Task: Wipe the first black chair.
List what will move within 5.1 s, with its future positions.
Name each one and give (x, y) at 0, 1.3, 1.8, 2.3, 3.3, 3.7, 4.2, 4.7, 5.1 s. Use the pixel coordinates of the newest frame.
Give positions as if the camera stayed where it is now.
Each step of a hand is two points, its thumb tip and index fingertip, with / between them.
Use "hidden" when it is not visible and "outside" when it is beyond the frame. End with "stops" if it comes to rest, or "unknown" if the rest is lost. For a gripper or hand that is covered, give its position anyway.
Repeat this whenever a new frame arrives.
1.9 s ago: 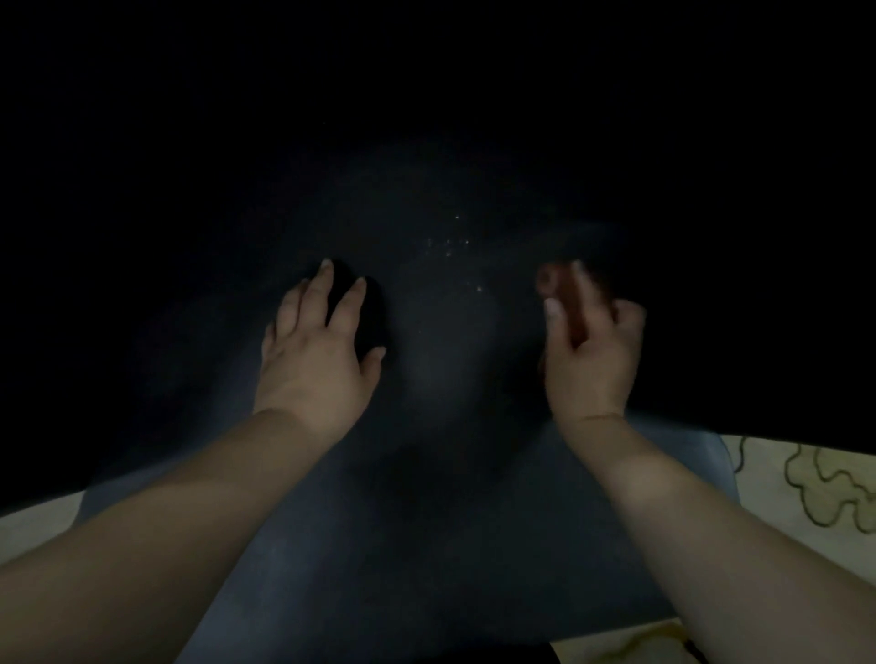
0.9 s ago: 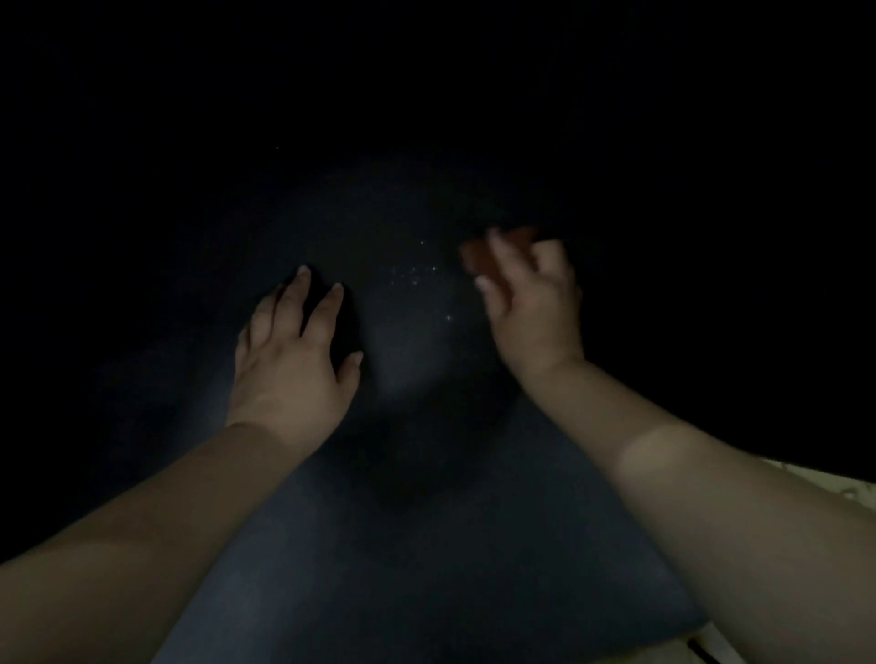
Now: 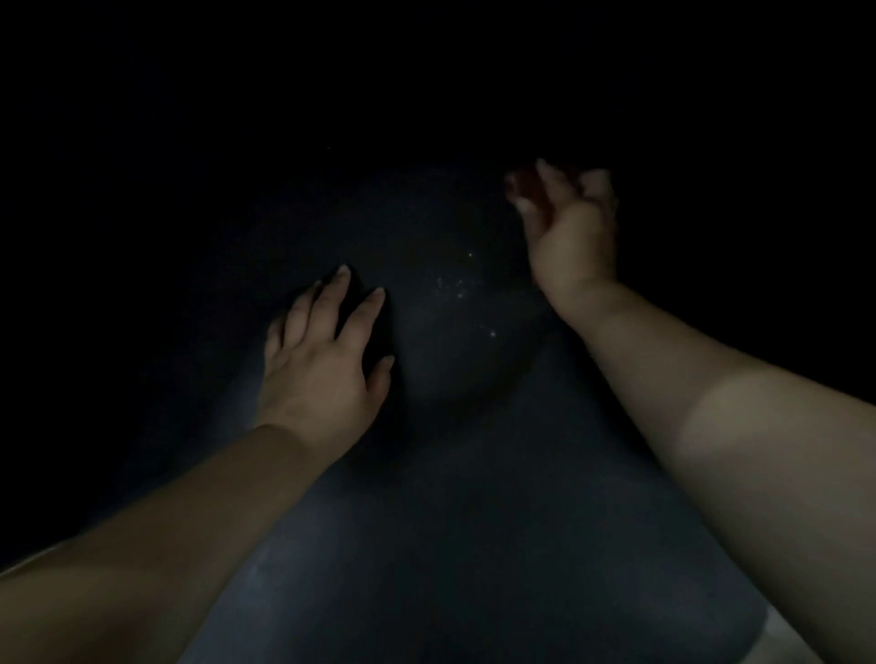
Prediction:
folded reddish-brown cloth: (537, 194) (444, 402) (461, 443) (489, 436) (395, 515) (395, 577) (311, 487) (332, 385) (331, 553)
left hand: (385, 363)/(371, 293) (323, 394)/(302, 328) (365, 412)/(355, 344) (352, 408)/(341, 339) (291, 518)/(253, 457) (284, 562)/(252, 495) (241, 617)/(205, 555) (245, 623)/(208, 563) (235, 633)/(202, 562)
right hand: (528, 195)/(546, 165) (438, 427)/(429, 373) (448, 466)/(451, 409) (467, 455)/(481, 400) (400, 544)/(372, 490) (400, 617)/(366, 563) (288, 511)/(280, 457) (315, 398)/(322, 347) (343, 584)/(299, 549)

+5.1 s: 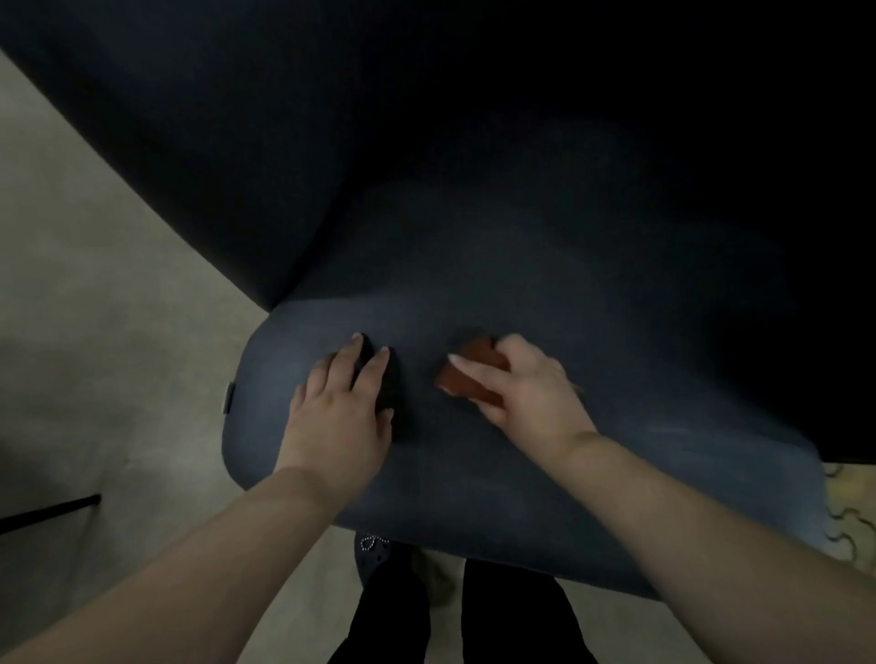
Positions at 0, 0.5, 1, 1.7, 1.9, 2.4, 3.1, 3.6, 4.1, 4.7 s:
folded reddish-brown cloth: (475, 372) (640, 386) (862, 133) outside hidden outside outside outside outside outside
left hand: (388, 406)/(380, 342) (326, 455)/(325, 342) outside outside outside outside outside outside outside outside
right hand: (475, 402)/(453, 360) (620, 378)/(634, 318) (796, 113)/outside outside unknown

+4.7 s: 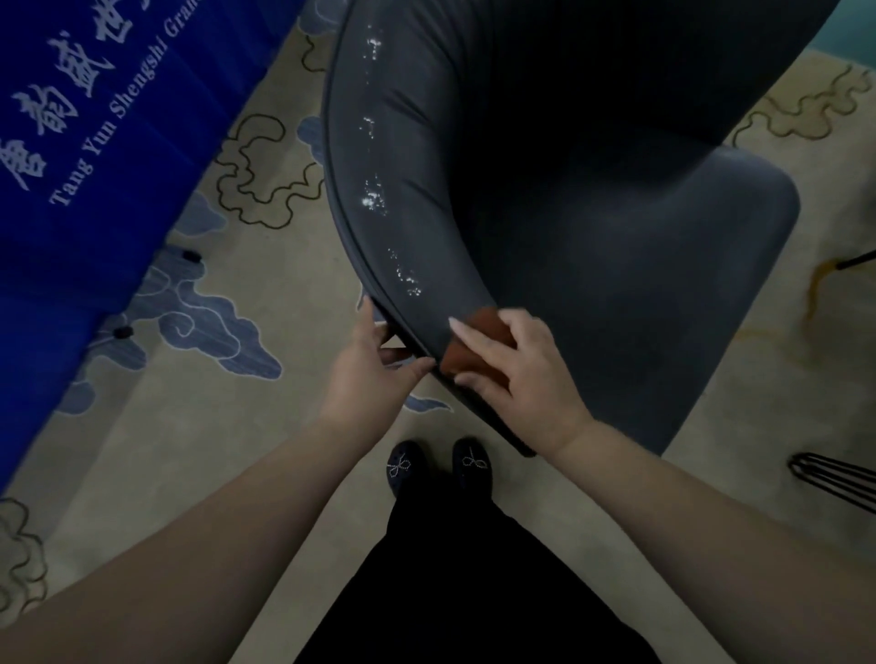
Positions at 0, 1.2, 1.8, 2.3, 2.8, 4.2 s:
folded reddish-brown cloth: (478, 349) (435, 272) (416, 261) (415, 201) (397, 221) (371, 90)
left hand: (436, 359)/(393, 284) (390, 308)/(333, 210) (379, 289)/(327, 185) (374, 277)/(325, 170) (362, 250)/(320, 130) (354, 186)/(322, 88)
right hand: (457, 371)/(455, 318) (417, 294)/(415, 246) (393, 276)/(402, 243) (390, 223)/(406, 203) (374, 240)/(389, 218) (354, 114)/(363, 87)

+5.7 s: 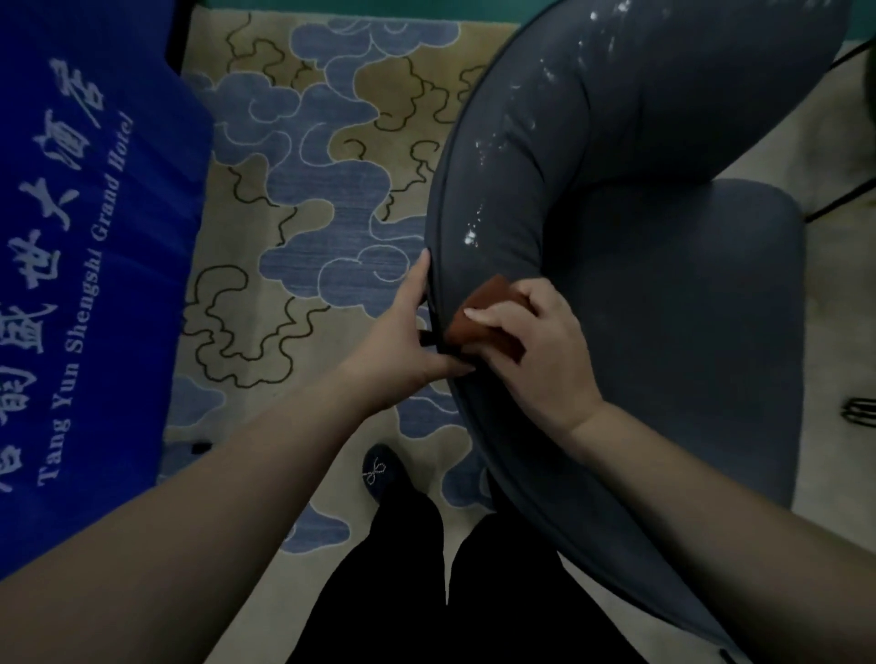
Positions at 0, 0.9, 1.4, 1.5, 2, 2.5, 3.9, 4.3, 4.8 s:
folded reddish-brown cloth: (486, 318) (480, 229) (484, 189) (482, 228) (480, 195) (510, 130) (525, 133) (525, 106) (540, 82)
left hand: (473, 365)/(429, 247) (462, 322)/(427, 207) (462, 302)/(433, 188) (461, 297)/(435, 185) (463, 273)/(439, 159) (468, 237)/(449, 126) (481, 162)/(486, 55) (477, 144)/(497, 42) (498, 119)/(515, 26)
right hand: (470, 341)/(473, 312) (460, 247)/(475, 221) (461, 208)/(477, 180) (463, 241)/(474, 216) (456, 215)/(467, 191) (481, 132)/(497, 120) (500, 133)/(518, 133) (498, 111)/(516, 103) (515, 91)/(528, 74)

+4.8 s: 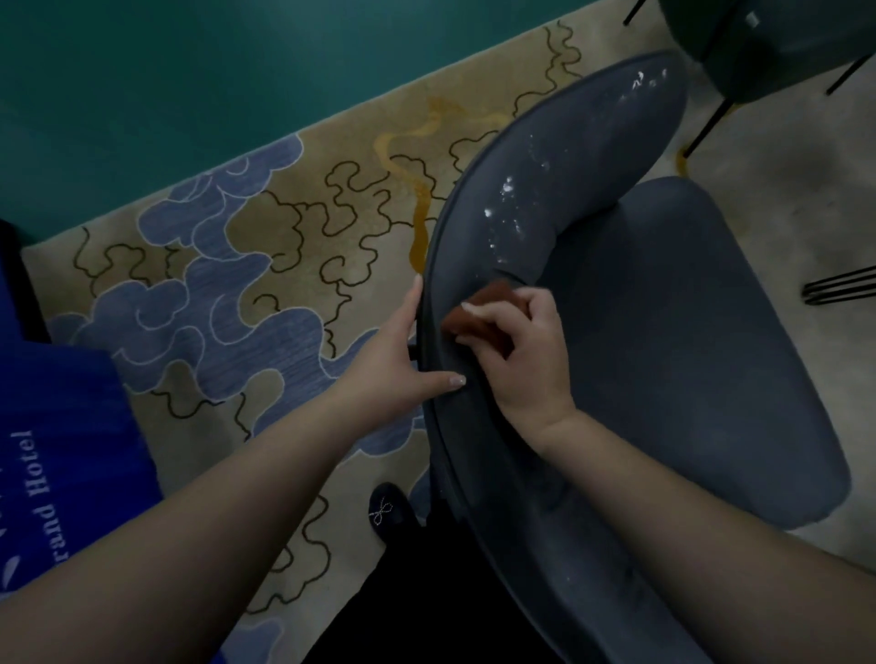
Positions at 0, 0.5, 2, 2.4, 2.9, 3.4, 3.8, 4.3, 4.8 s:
folded reddish-brown cloth: (482, 315) (490, 273) (507, 241) (508, 227) (530, 170) (512, 186) (523, 169) (529, 161) (571, 145)
left hand: (466, 378)/(424, 269) (469, 343)/(431, 246) (467, 286)/(454, 171) (464, 280)/(472, 170) (469, 249)/(485, 147) (472, 230)/(496, 140) (477, 214)/(509, 124) (483, 202)/(510, 114) (515, 160)/(541, 95)
right hand: (462, 335)/(465, 310) (472, 293)/(479, 270) (485, 241)/(504, 236) (481, 224)/(499, 217) (502, 172)/(519, 161) (489, 185)/(506, 170) (499, 168)/(518, 150) (502, 159)/(522, 143) (552, 142)/(569, 130)

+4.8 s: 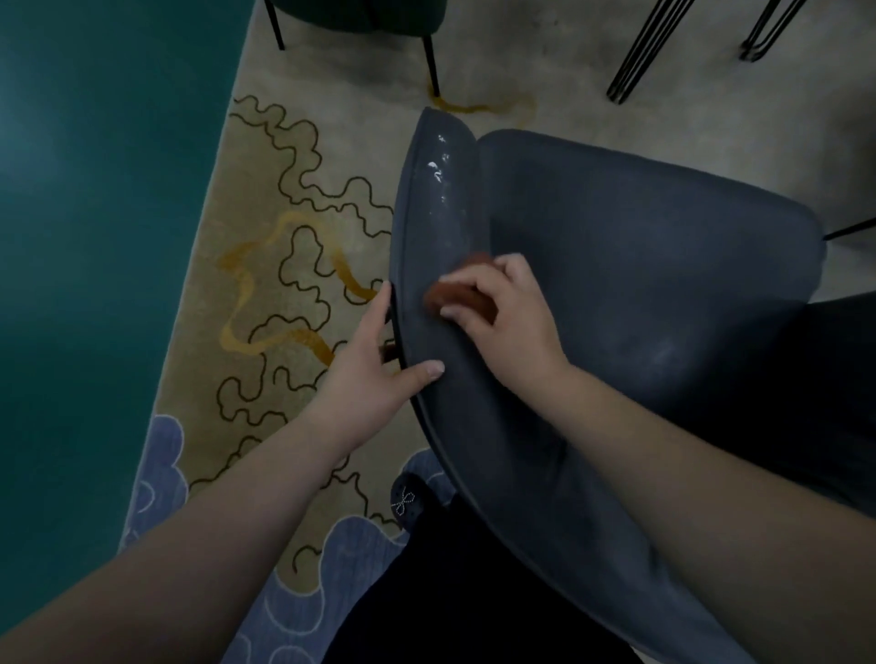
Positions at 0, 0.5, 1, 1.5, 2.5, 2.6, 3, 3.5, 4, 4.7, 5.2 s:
folded reddish-brown cloth: (463, 290) (495, 241) (485, 211) (462, 250) (449, 179) (453, 204) (477, 124) (453, 129) (440, 145) (427, 179) (450, 213)
left hand: (444, 360)/(386, 275) (423, 255)/(386, 221) (414, 265)/(391, 220) (413, 265)/(391, 219) (415, 264)/(392, 219) (412, 264)/(391, 219) (411, 264)/(392, 219) (414, 266)/(393, 220) (414, 265)/(391, 221) (412, 264)/(391, 221) (402, 266)/(385, 230)
right hand: (445, 304)/(444, 280) (483, 242)/(488, 230) (473, 212)/(476, 198) (440, 266)/(441, 235) (429, 189)/(434, 171) (432, 214)/(436, 191) (463, 115)/(469, 103) (437, 120)/(440, 103) (417, 148)/(415, 130) (405, 193)/(398, 173) (431, 224)/(424, 193)

